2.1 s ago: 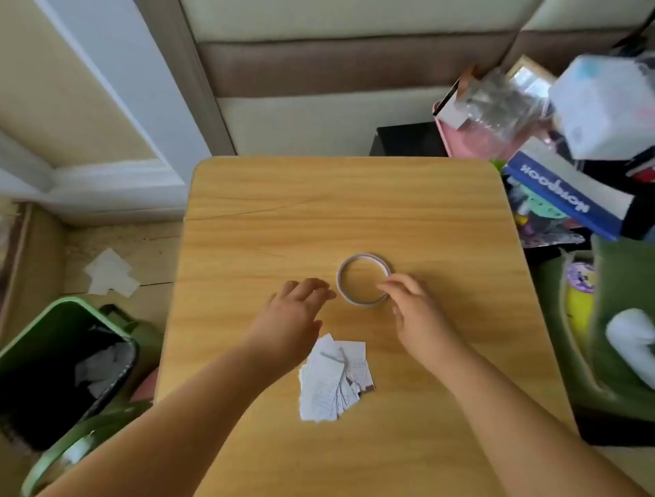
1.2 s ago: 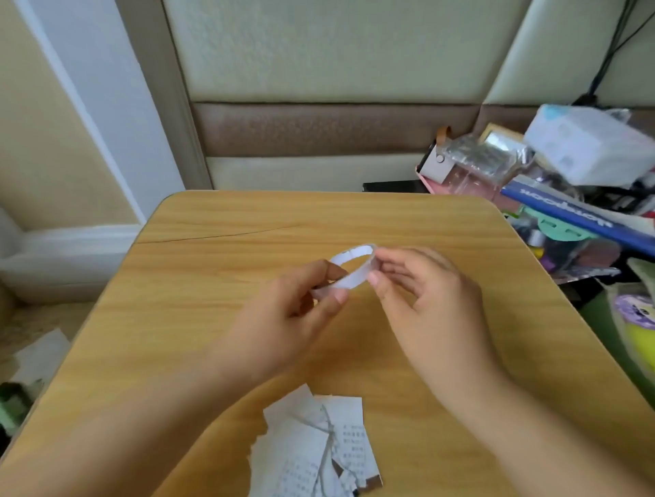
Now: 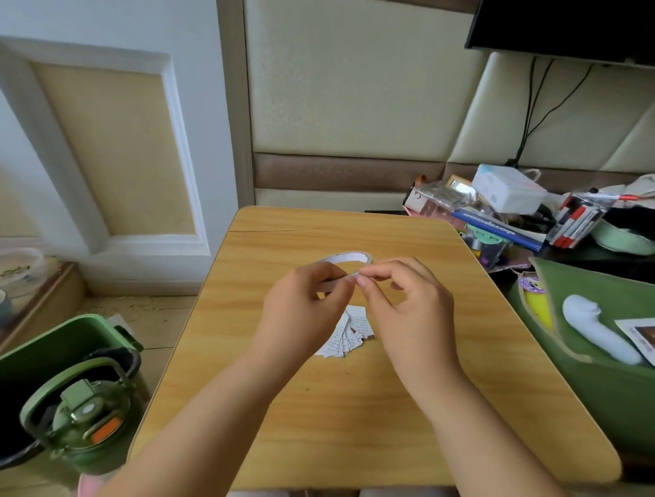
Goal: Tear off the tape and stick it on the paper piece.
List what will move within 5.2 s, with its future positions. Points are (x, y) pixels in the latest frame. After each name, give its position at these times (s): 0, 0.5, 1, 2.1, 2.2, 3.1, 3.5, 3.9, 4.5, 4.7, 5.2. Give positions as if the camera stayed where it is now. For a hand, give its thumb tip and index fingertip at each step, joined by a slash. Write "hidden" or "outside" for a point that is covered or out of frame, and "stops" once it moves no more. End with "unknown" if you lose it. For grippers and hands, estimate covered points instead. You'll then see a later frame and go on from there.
white tape roll: (343, 268) (346, 281) (357, 293) (375, 280) stops
small white piece of tape: hidden hidden hidden (426, 285) (419, 284) (370, 307) (358, 315) (351, 303) (350, 261) (347, 261) (351, 272)
left hand: (352, 276)/(355, 288) (352, 279)/(340, 298) (365, 273)/(363, 296) (375, 288)/(377, 280) (379, 281)/(381, 270) (367, 312)/(377, 317) (359, 319)/(365, 323) (353, 310)/(356, 312) (330, 253)/(356, 259) (326, 256)/(352, 263) (326, 267)/(354, 274)
right hand: (362, 278)/(359, 275) (364, 281)/(359, 279) (373, 276)/(368, 278) (437, 290)/(423, 283) (430, 288)/(416, 282) (390, 315)/(367, 302) (389, 328)/(361, 307) (380, 324)/(357, 298) (353, 266)/(351, 268) (346, 265)/(345, 268) (351, 273)/(350, 277)

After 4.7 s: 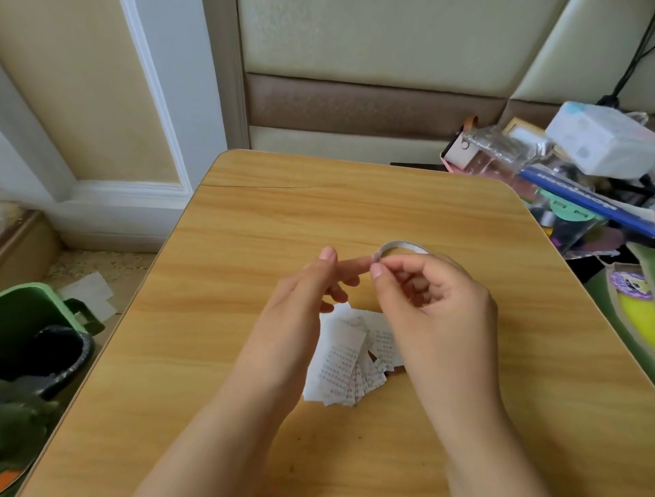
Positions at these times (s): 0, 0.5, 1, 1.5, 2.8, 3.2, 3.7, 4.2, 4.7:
small white piece of tape: (376, 258) (380, 278) (373, 278) (374, 282) (377, 286) (374, 288) stops
left hand: (337, 250)/(383, 261) (336, 271)/(385, 281) (331, 279)/(378, 285) (343, 296)/(379, 289) (361, 307)/(390, 294) (351, 309)/(384, 293) (334, 305)/(379, 298) (337, 304)/(380, 300) (337, 306)/(380, 305)
right hand: (373, 264)/(370, 270) (379, 277)/(377, 286) (383, 278)/(373, 281) (367, 293)/(370, 290) (373, 297)/(369, 293) stops

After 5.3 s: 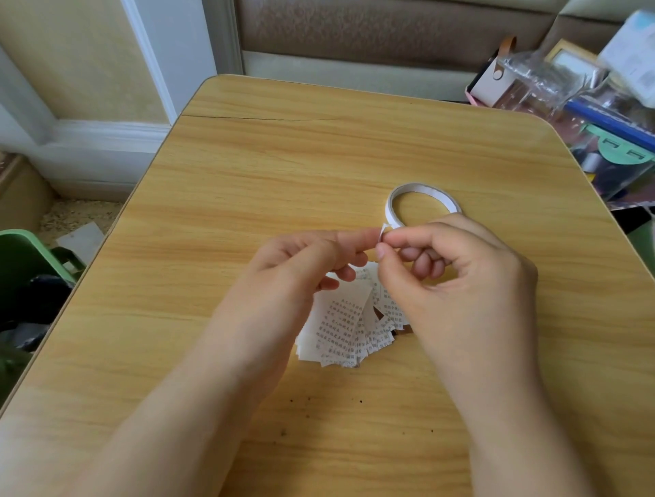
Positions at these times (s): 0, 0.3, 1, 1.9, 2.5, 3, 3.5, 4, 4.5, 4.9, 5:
left hand: (358, 256)/(397, 237) (366, 258)/(400, 238) (372, 261)/(403, 235) (371, 265)/(396, 239) (371, 271)/(395, 246) (367, 264)/(395, 242) (373, 269)/(400, 243) (368, 268)/(398, 242) (368, 262)/(399, 239) (370, 277)/(403, 247) (370, 278)/(406, 247)
right hand: (382, 242)/(379, 242) (381, 244)/(376, 246) (384, 244)/(378, 248) (385, 245)/(382, 251) (381, 245)/(381, 244) (382, 247)/(378, 254) (378, 244)/(377, 245) (388, 243)/(382, 250) (380, 245)/(382, 242) (389, 243)/(389, 248) (390, 245)/(392, 250)

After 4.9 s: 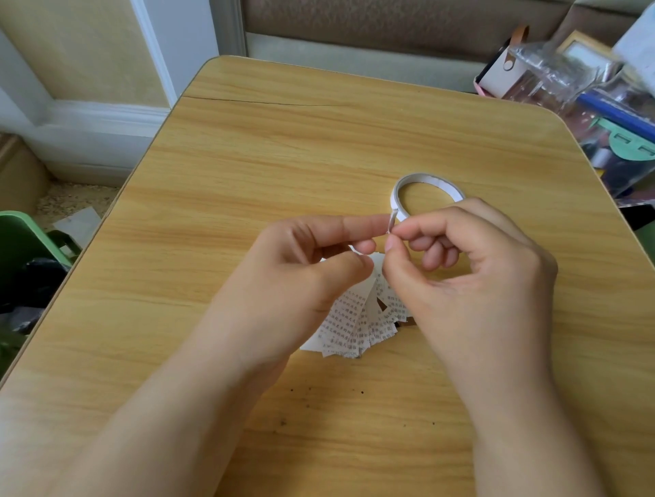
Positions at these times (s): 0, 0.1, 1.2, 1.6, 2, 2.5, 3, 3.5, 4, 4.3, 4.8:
small white piece of tape: (392, 221) (393, 222) (398, 230) (400, 232) (455, 250) (461, 282) stops
left hand: (377, 266)/(412, 236) (377, 268)/(416, 237) (381, 261)/(413, 238) (374, 255)/(405, 239) (364, 240)/(398, 214) (373, 307)/(411, 288) (341, 391)/(426, 448) (142, 453)/outside (264, 276)/(354, 368) (304, 248)/(357, 321) (313, 299)/(312, 285)
right hand: (396, 233)/(397, 238) (397, 234)/(399, 240) (397, 250)/(397, 253) (400, 252)/(404, 252) (460, 259)/(462, 270) (489, 291)/(485, 282) (490, 324)/(466, 320) unknown

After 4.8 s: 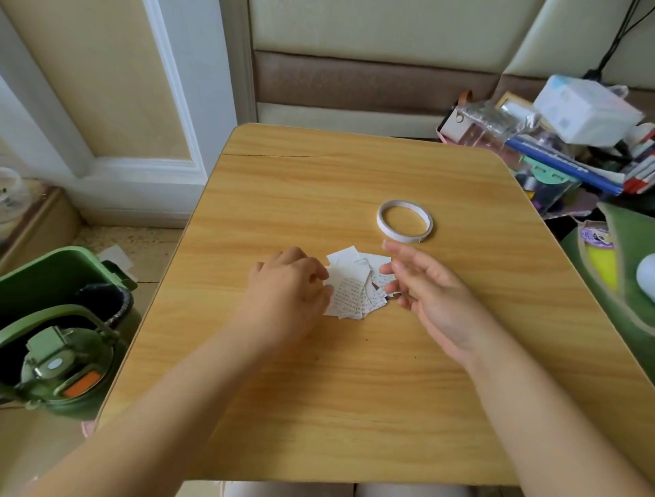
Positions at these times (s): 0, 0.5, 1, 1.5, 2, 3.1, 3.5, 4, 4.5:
left hand: (330, 281)/(327, 274) (334, 295)/(337, 267) (325, 314)/(330, 307) (328, 315)/(330, 305) (336, 318)/(333, 305) (338, 317)/(335, 305) (338, 318)/(333, 306) (338, 325)/(336, 305) (339, 329)/(337, 308)
right hand: (388, 264)/(377, 246) (389, 280)/(368, 288) (356, 287)/(342, 294) (370, 288)/(348, 294) (373, 289)/(347, 293) (377, 291)/(347, 293) (391, 282)/(368, 272) (389, 285)/(371, 277) (354, 271)/(357, 268)

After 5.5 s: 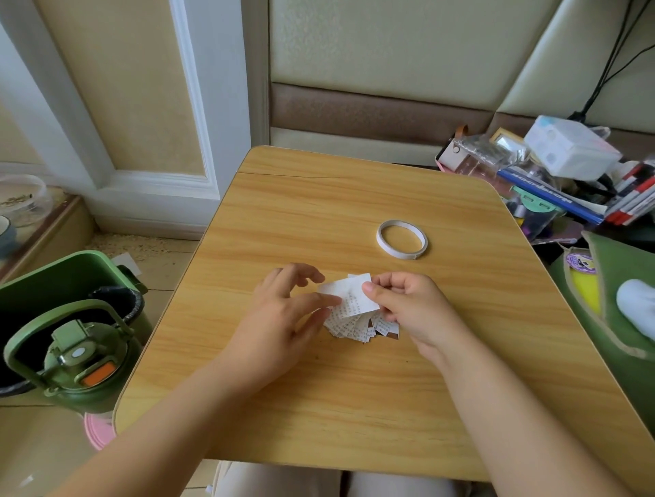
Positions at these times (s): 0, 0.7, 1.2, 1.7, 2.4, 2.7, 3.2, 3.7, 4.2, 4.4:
printed paper piece: (349, 297) (351, 375) (347, 383) (352, 383) stops
printed paper piece: hidden (342, 308) (342, 308) (342, 308) (342, 308) (342, 307) (338, 304) (374, 352) (365, 360) (359, 365)
left hand: (326, 309)/(336, 300) (321, 391)/(331, 373) (326, 395)/(330, 374) (319, 403)/(333, 375) (329, 387)/(329, 377) (330, 379)/(331, 368) (328, 390)/(331, 378) (324, 403)/(327, 370) (322, 403)/(327, 373) (321, 405)/(324, 375)
right hand: (361, 285)/(363, 289) (360, 349)/(368, 351) (374, 374)/(351, 365) (386, 381)/(354, 369) (394, 365)/(373, 355) (356, 298)/(365, 281) (345, 293)/(351, 295) (384, 332)/(391, 338) (376, 333)/(378, 342) (368, 338)/(373, 346)

